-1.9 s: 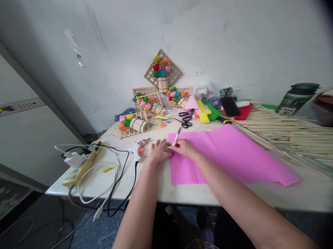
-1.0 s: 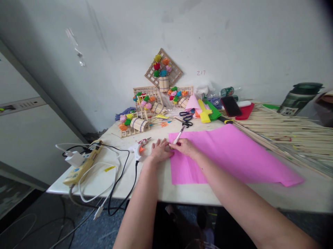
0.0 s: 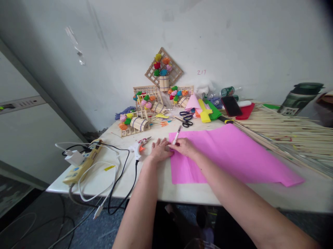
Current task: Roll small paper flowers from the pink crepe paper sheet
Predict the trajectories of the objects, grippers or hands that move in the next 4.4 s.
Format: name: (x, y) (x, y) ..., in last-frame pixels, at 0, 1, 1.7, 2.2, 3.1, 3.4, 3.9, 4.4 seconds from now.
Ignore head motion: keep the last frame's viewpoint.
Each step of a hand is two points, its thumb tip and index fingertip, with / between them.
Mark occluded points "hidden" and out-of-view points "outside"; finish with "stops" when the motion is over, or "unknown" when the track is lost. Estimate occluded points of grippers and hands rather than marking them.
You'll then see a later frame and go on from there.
white pen: (177, 135) (181, 151) (193, 145) (190, 148) (189, 146) (189, 147) (190, 145) (188, 146)
small yellow template piece: hidden (172, 145) hidden hidden (179, 146) stops
left hand: (173, 154)/(171, 144) (173, 152)/(169, 143) (178, 151)/(173, 139) (177, 151)/(173, 141) (176, 149)/(177, 147) stops
right hand: (170, 146)/(174, 147) (174, 145)/(170, 146) (182, 143)/(178, 142) (181, 147)/(177, 146) (180, 146)/(179, 141) (179, 148)/(178, 142) (181, 149)/(180, 139) (182, 144)/(178, 141)

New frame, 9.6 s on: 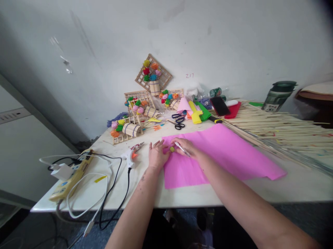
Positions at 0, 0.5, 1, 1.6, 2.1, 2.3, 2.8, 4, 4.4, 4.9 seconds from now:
white pen: (183, 149) (187, 143) (181, 139) (181, 133) (184, 134) (181, 136) (176, 135) (174, 135) (172, 136) (171, 137)
left hand: (170, 151)/(169, 147) (178, 156)/(175, 150) (182, 160)/(173, 149) stops
right hand: (175, 150)/(171, 144) (177, 140)/(174, 137) (172, 144)/(171, 145) (172, 137)/(171, 140) (173, 138)/(172, 141) (172, 142)/(171, 143) (168, 145)/(171, 148) (167, 145)/(171, 147) (167, 146)/(170, 147) (166, 147)/(168, 147)

